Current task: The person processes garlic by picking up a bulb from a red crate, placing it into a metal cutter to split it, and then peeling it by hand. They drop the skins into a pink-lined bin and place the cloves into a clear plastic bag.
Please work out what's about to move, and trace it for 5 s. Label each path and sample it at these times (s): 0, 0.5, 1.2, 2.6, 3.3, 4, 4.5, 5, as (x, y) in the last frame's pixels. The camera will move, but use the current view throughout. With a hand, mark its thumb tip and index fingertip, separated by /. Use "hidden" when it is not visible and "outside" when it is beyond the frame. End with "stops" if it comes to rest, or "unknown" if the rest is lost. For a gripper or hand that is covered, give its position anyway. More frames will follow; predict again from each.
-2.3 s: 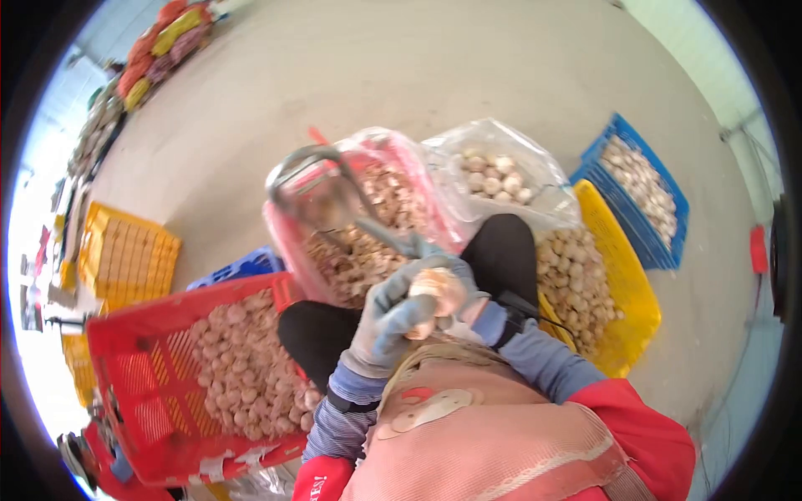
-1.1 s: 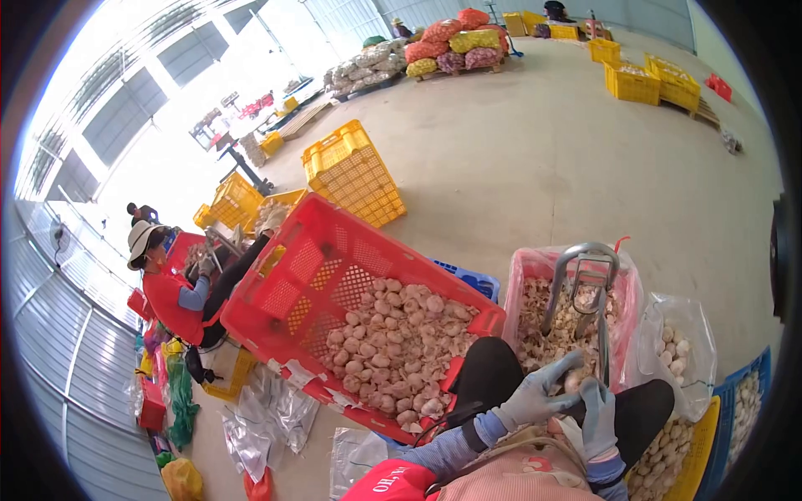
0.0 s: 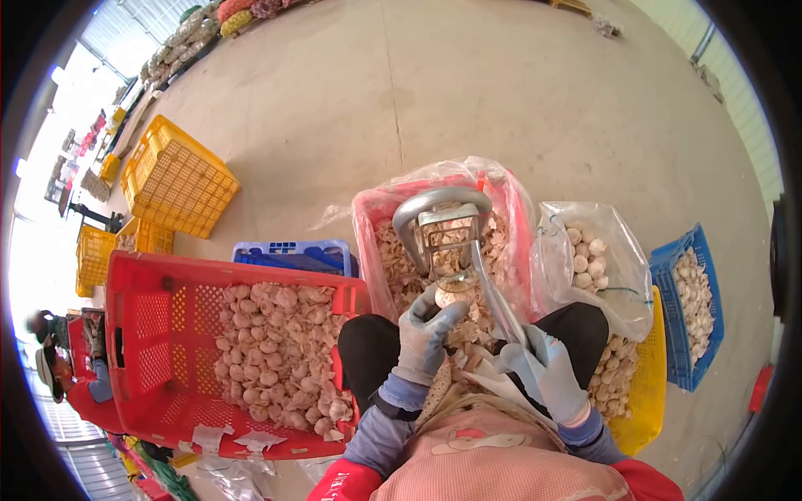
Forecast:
metal cutter lever: (497, 304) (485, 286) (493, 301) stops
garlic bulb: (452, 296) (457, 301) (511, 356) hidden hidden hidden hidden hidden
garlic bulb: hidden hidden hidden hidden (288, 321) (465, 366) (447, 301) (446, 293)
left hand: (460, 306)/(453, 284) (457, 307)/(454, 284) (452, 367)/(442, 343) (247, 339)/(247, 338) (275, 327)/(287, 310) (467, 382)/(468, 342) (457, 315)/(442, 279) (458, 304)/(451, 281)
right hand: (509, 346)/(502, 343) (490, 316)/(501, 303) (534, 340)/(500, 355) (455, 396)/(461, 367) (508, 335)/(516, 307) (468, 391)/(466, 350) (494, 347)/(504, 342) (494, 339)/(510, 326)

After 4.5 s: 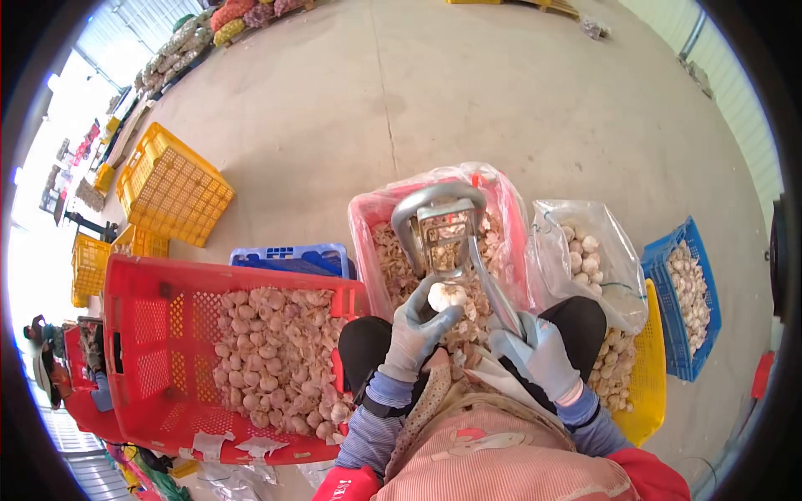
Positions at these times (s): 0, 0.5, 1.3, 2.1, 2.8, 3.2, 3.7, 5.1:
metal cutter lever: (495, 294) (494, 296) (492, 286) (492, 286) (481, 270) (495, 302) stops
garlic bulb: (446, 297) (445, 289) (467, 358) (427, 337) (440, 299) (486, 356) (545, 332) hidden
left hand: (457, 309)/(440, 276) (457, 298)/(449, 277) (477, 373)/(465, 338) (437, 348)/(422, 313) (454, 308)/(437, 283) (487, 373)/(481, 334) (481, 384)/(479, 358) (242, 302)/(235, 284)
right hand: (495, 338)/(504, 334) (493, 332)/(508, 318) (475, 362)/(462, 351) (502, 316)/(518, 285) (485, 305)/(497, 277) (474, 362)/(467, 352) (570, 310)/(535, 340) (580, 309)/(587, 292)

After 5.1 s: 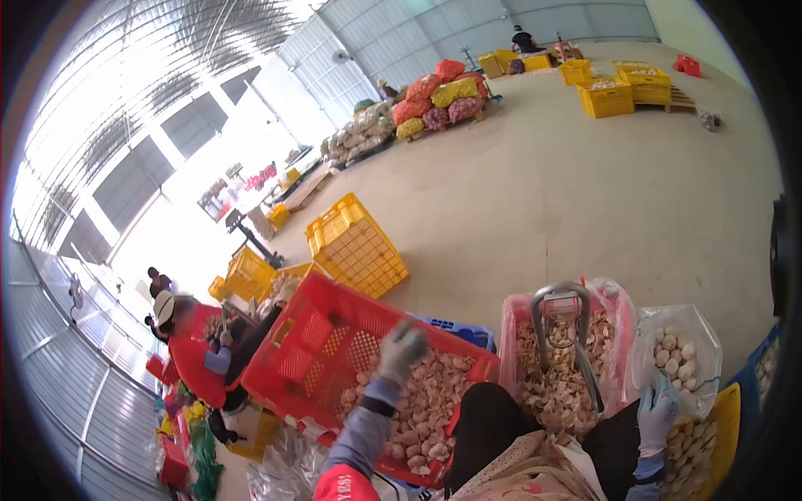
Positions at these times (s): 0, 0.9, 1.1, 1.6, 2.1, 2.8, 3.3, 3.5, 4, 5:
left hand: (419, 330)/(416, 320) (301, 410)/(271, 410) (301, 416)/(281, 415) (300, 415)/(283, 415) (297, 411)/(291, 414) (301, 410)/(292, 412) (295, 411)/(295, 412) (295, 412)/(292, 413) (298, 415)/(286, 415) (336, 272)/(315, 259)
right hand: (649, 386)/(657, 373) (656, 357)/(656, 359) (662, 355)/(663, 350) (704, 409)/(714, 276) (740, 353)/(722, 253) (739, 398)/(731, 328) (729, 390)/(724, 320) (721, 390)/(719, 320) (643, 339)/(645, 327) (628, 372)/(632, 369)

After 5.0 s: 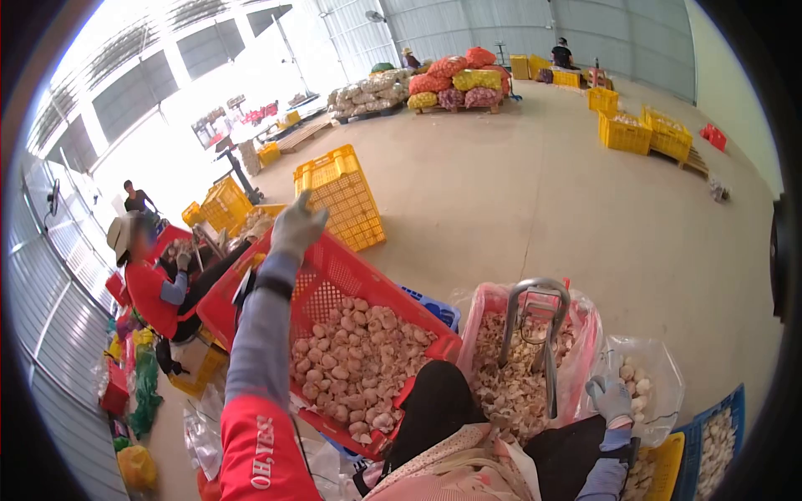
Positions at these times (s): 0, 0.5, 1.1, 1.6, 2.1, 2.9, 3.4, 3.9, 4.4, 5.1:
left hand: (325, 209)/(306, 192) (247, 351)/(225, 348) (241, 351)/(231, 348) (241, 351)/(230, 348) (242, 351)/(231, 348) (242, 350)/(231, 348) (241, 350)/(232, 347) (242, 344)/(218, 337) (351, 371)/(333, 347) (357, 354)/(344, 346)
right hand: (588, 386)/(592, 385) (585, 384)/(590, 383) (592, 385)/(593, 383) (590, 383)/(591, 383) (591, 383)/(592, 382) (591, 384)/(594, 383) (592, 383)/(592, 384) (596, 379)/(597, 375) (616, 388)/(617, 381) (596, 370)/(600, 367)

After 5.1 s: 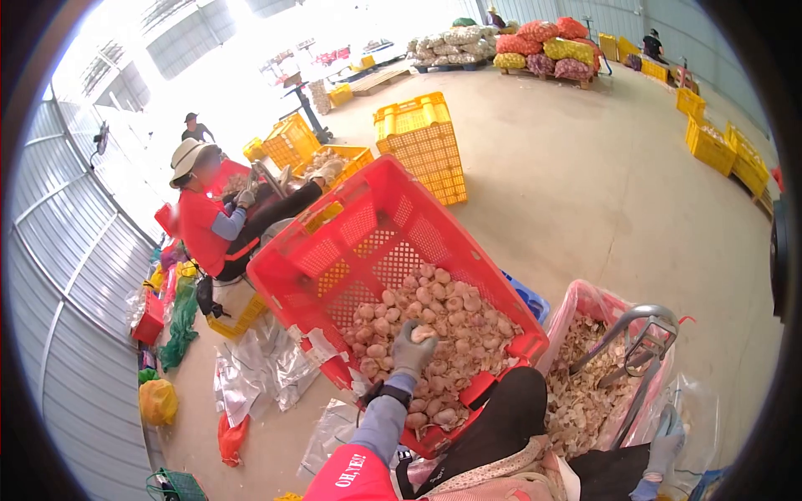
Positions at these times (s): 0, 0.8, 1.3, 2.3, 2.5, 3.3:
garlic bulb: (422, 334) (443, 406) (568, 452) (591, 418) (603, 403) (627, 385)
left hand: (433, 338)/(420, 325) (442, 396)/(445, 400) (570, 444)/(581, 439) (591, 428)/(599, 406) (598, 413)/(606, 387) (625, 390)/(631, 381)
right hand: (667, 413)/(669, 409) (659, 435)/(663, 431) (589, 492)/(587, 467) (618, 447)/(657, 423) (615, 426)/(624, 422) (630, 438)/(626, 434)

